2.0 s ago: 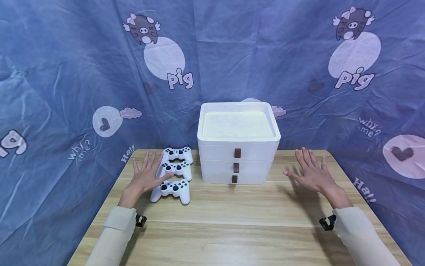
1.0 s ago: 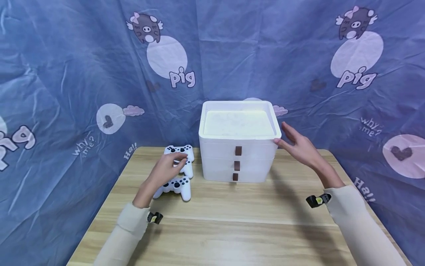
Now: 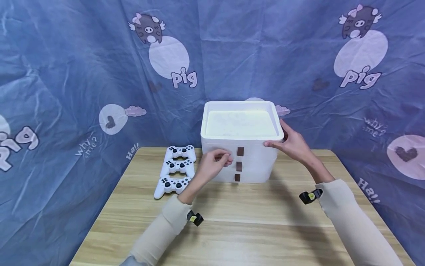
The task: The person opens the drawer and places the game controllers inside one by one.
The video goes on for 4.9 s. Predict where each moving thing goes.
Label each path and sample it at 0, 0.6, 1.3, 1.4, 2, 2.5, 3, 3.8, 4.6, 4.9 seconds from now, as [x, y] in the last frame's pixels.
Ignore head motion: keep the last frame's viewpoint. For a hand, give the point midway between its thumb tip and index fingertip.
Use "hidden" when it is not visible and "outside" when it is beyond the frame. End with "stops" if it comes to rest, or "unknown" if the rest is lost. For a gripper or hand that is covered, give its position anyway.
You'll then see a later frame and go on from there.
white drawer with brown tab: [240, 150] [240, 150] [241, 150] [241, 150] [240, 152] [241, 159] [242, 168] [245, 182] [244, 186] [244, 186]
left hand: [234, 155] [244, 157] [251, 153] [251, 153] [250, 156] [249, 165] [250, 175] [254, 191] [252, 196] [253, 195]

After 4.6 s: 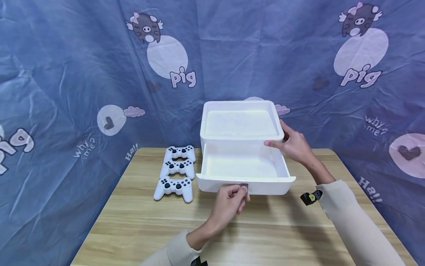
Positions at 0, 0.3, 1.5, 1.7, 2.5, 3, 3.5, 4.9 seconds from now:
left hand: [253, 196] [253, 195] [216, 167] [208, 160] [190, 167] [179, 179] [181, 187] [181, 188]

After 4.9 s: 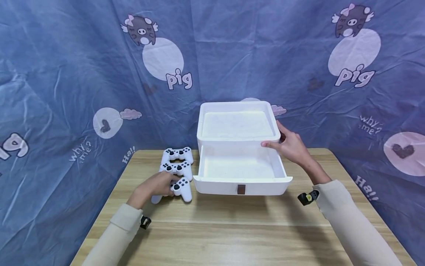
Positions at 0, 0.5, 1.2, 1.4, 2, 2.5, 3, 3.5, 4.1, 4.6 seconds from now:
white game controller: [171, 186] [170, 178] [169, 165] [169, 162] [168, 152] [172, 147] [183, 143] [200, 141] [216, 145] [231, 145]
left hand: [179, 190] [177, 180] [176, 167] [175, 164] [175, 154] [180, 149] [192, 145] [206, 149] [220, 150] [233, 149]

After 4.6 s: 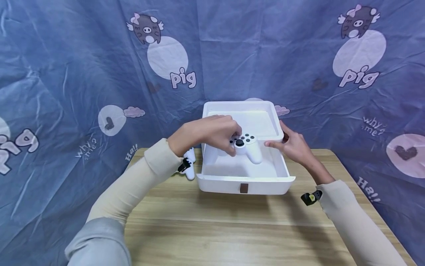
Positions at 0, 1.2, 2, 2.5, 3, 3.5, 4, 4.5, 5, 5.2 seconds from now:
white game controller: [235, 144] [245, 163] [243, 161] stops
left hand: [236, 149] [255, 163] [252, 164] [256, 161] [260, 153] [254, 165] [247, 183] [243, 197] [244, 200] [248, 201]

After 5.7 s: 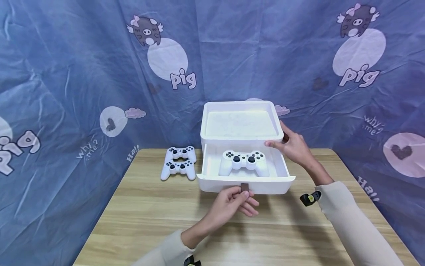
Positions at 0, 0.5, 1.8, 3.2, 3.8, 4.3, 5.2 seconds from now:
white drawer with brown tab: [244, 185] [245, 185] [242, 162] [241, 150] stops
left hand: [258, 197] [259, 193] [254, 168] [251, 155] [242, 170] [249, 167] [250, 171]

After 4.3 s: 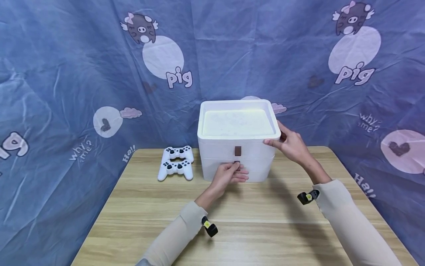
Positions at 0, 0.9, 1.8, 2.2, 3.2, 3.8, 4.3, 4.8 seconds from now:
white drawer with brown tab: [237, 166] [237, 168] [239, 181] [240, 188] [240, 197] stops
left hand: [246, 166] [247, 169] [249, 188] [251, 195] [252, 207] [247, 211] [233, 193] [207, 164]

